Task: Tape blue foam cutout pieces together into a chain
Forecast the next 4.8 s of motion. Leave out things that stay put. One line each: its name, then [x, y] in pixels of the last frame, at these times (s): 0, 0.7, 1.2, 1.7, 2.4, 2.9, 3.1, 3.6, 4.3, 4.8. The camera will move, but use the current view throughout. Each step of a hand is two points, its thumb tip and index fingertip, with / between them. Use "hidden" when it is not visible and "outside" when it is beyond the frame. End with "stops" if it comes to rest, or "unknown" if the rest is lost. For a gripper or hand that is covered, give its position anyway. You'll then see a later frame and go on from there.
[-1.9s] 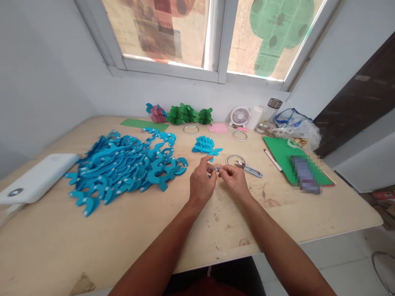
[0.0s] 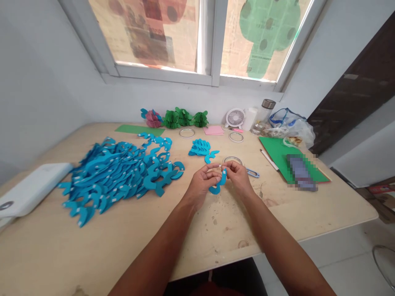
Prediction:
blue curved foam cutout piece: [220, 183] [215, 180] [211, 173] [217, 170] [213, 168] stops
left hand: [223, 178]/[221, 166] [218, 175]/[213, 162] [210, 169]/[201, 160] [217, 173]/[216, 172] [214, 172]/[213, 172] [213, 171]/[213, 170] [213, 171]/[214, 171] [214, 173]/[213, 167] [213, 173]/[210, 164] [213, 174]/[208, 164]
right hand: [221, 167]/[222, 169] [222, 168]/[223, 170] [215, 173]/[219, 159] [222, 168]/[227, 157] [223, 167]/[225, 160] [218, 172]/[217, 174] stops

